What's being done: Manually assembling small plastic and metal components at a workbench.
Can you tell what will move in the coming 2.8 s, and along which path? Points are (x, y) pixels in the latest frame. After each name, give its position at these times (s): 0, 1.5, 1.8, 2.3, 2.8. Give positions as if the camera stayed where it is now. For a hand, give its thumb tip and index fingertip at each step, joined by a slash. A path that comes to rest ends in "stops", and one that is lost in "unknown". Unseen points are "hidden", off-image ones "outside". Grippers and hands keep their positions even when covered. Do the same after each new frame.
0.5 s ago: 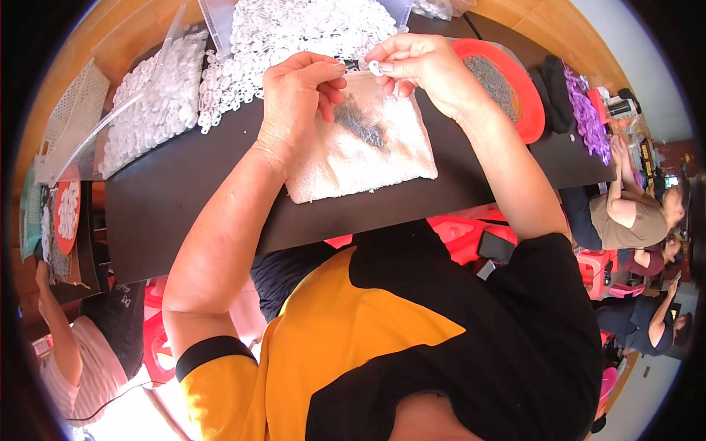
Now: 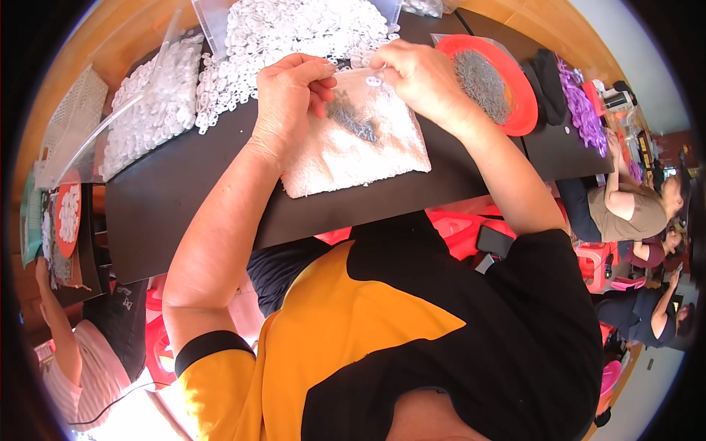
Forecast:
small metal spring clip: (338, 72) (342, 70) (346, 70) (352, 74) (342, 71)
left hand: (328, 67)/(330, 70) (328, 66)/(334, 69) (331, 67)/(336, 69) (342, 70)/(347, 74) (330, 67)/(336, 72)
right hand: (386, 70)/(380, 65) (372, 89)/(369, 80) (377, 92)/(368, 86) (362, 69)/(358, 66) (372, 78)/(373, 74)

